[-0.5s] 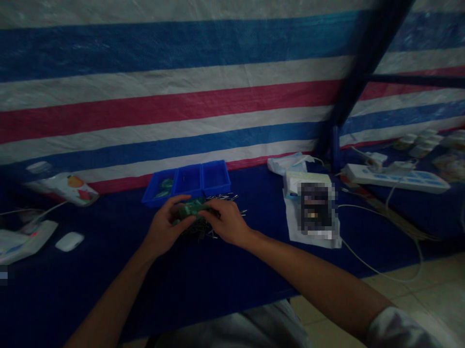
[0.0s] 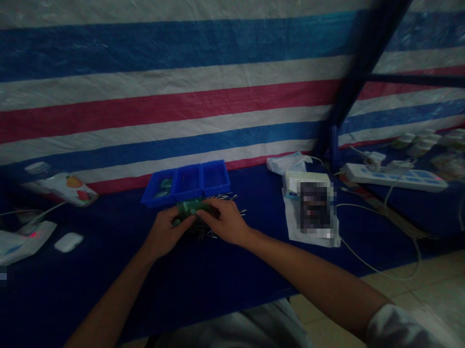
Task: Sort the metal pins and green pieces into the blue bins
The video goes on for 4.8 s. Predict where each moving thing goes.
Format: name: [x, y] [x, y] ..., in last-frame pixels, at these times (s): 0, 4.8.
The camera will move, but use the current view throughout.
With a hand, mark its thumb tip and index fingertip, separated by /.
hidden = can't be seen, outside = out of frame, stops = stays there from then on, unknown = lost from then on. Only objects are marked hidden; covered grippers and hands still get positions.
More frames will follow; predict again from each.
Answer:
right hand: [197, 212]/[199, 215] [198, 223]/[208, 227]

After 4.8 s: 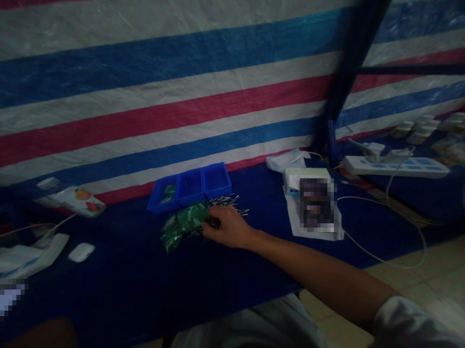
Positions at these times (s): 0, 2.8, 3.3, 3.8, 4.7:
small clear bag of green pieces: [195, 215] [195, 215] [195, 216] [198, 203] [145, 191]
right hand: [203, 225]/[213, 228] [201, 229]/[209, 230] [201, 229]/[210, 230] [205, 209]/[213, 217] [307, 231]/[314, 211]

